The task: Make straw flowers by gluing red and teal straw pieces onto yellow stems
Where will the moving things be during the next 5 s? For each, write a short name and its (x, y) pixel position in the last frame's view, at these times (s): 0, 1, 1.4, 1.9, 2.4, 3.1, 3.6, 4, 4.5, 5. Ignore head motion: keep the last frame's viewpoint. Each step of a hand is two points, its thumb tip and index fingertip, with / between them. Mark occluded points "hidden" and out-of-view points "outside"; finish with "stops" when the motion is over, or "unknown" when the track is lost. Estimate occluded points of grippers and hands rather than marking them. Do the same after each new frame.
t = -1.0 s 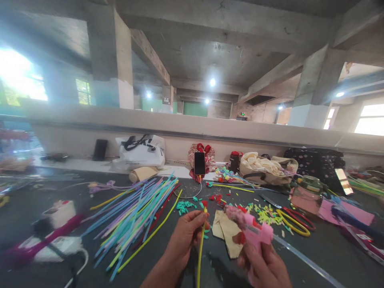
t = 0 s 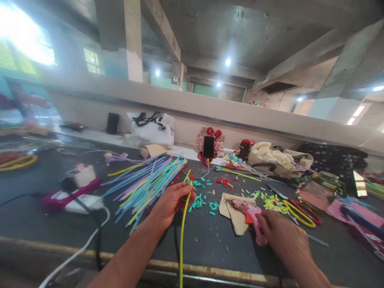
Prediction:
yellow stem with red flower tip: (182, 230) (172, 234) (177, 232) (177, 230) (178, 229) (178, 230) (177, 232) (177, 234) (174, 242) (174, 243)
left hand: (193, 187)/(193, 190) (197, 190)/(195, 193) (201, 194)/(199, 196) (201, 194)/(199, 197) (200, 193)/(196, 201) (200, 196)/(196, 202) (201, 197)/(197, 205) (203, 200)/(202, 205) (206, 206)/(205, 215) (206, 209)/(206, 215)
right hand: (259, 216)/(261, 223) (209, 197)/(207, 200) (203, 200)/(203, 196) (202, 199)/(202, 198) (206, 193)/(201, 198) (200, 199)/(201, 202) (202, 202)/(204, 205) (217, 198)/(215, 201) (218, 201)/(221, 204) (214, 204)/(215, 207)

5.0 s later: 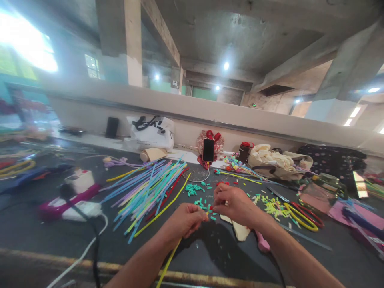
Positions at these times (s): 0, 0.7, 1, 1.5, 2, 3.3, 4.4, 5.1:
yellow stem with red flower tip: (175, 251) (173, 253) (172, 254) (176, 247) (177, 246) (166, 269) (184, 234) (212, 223)
left hand: (207, 214)/(207, 221) (209, 217)/(206, 223) (207, 218)/(205, 224) (208, 216)/(208, 225) (209, 221)/(202, 229) (206, 219)/(208, 226) (206, 203)/(203, 206) (214, 201)/(210, 198)
right hand: (215, 209)/(216, 212) (216, 208)/(216, 212) (215, 209)/(216, 213) (222, 221)/(212, 201) (212, 228)/(206, 217) (217, 223)/(209, 214) (217, 209)/(216, 203) (210, 211)/(207, 221)

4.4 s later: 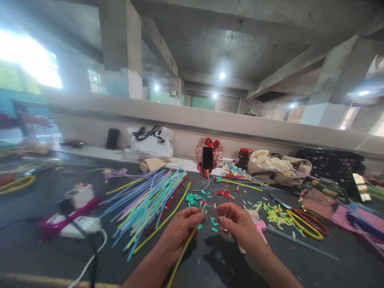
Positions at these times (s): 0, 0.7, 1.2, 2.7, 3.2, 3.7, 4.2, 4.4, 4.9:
yellow stem with red flower tip: (185, 247) (213, 235) (209, 241) (211, 255) (209, 250) (203, 251) (202, 246) (206, 247) (223, 248)
left hand: (207, 214)/(204, 216) (214, 212)/(211, 208) (213, 220)/(214, 220) (219, 231)/(221, 239) (221, 234)/(213, 229) (216, 230)/(209, 236) (212, 219)/(210, 220) (215, 216)/(214, 219) (219, 230)/(218, 227)
right hand: (218, 219)/(217, 213) (210, 222)/(209, 233) (215, 225)/(211, 232) (225, 220)/(222, 226) (223, 218)/(219, 223) (221, 219)/(219, 225) (222, 216)/(217, 227) (207, 231)/(207, 236) (220, 218)/(220, 230)

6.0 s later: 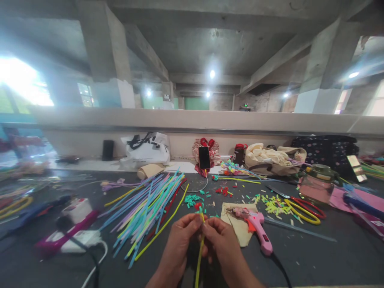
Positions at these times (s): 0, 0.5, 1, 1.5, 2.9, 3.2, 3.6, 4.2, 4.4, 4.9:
yellow stem with red flower tip: (201, 248) (198, 248) (200, 251) (199, 253) (196, 243) (203, 229) (202, 251) (209, 249) (213, 249) (222, 250)
left hand: (203, 218)/(206, 221) (203, 219)/(202, 227) (204, 226)/(206, 226) (207, 226)/(207, 231) (205, 223)/(191, 200) (206, 224)/(197, 203) (211, 232)/(205, 240) (201, 217)/(202, 233) (203, 220)/(205, 234) (207, 226)/(202, 242)
right hand: (201, 223)/(201, 234) (206, 221)/(208, 217) (205, 225)/(203, 223) (210, 224)/(206, 214) (206, 221)/(205, 223) (206, 221)/(207, 224) (206, 218)/(206, 221) (207, 219)/(210, 224) (212, 215)/(215, 220) (221, 214)/(225, 221)

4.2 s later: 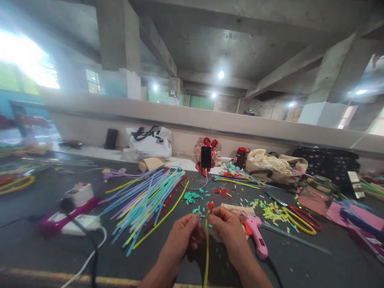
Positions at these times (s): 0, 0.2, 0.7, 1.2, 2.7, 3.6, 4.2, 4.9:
yellow stem with red flower tip: (208, 246) (211, 246) (219, 249) (216, 250) (202, 246) (199, 249) (196, 253) (179, 252)
left hand: (202, 215)/(201, 230) (203, 217)/(204, 231) (207, 223)/(201, 239) (191, 207)/(204, 231) (203, 220)/(198, 224) (196, 215)/(193, 216) (190, 210)/(191, 211) (190, 210)/(190, 213)
right hand: (207, 217)/(210, 223) (213, 213)/(215, 219) (221, 213)/(224, 221) (216, 217)/(221, 226) (212, 220)/(216, 235) (195, 242)/(196, 259) unknown

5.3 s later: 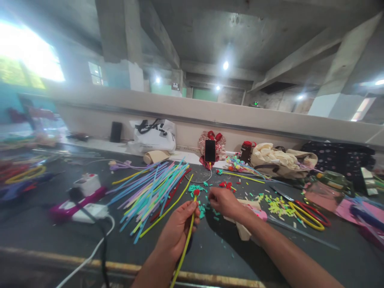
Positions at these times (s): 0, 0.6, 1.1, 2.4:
yellow stem with red flower tip: (188, 240) (193, 242) (195, 237) (200, 238)
left hand: (199, 203)/(197, 208) (204, 207)/(200, 209) (204, 207)/(202, 213) (213, 211)/(209, 215)
right hand: (211, 201)/(209, 201) (212, 209)/(212, 211) (206, 210)/(204, 211) (268, 223)/(274, 236)

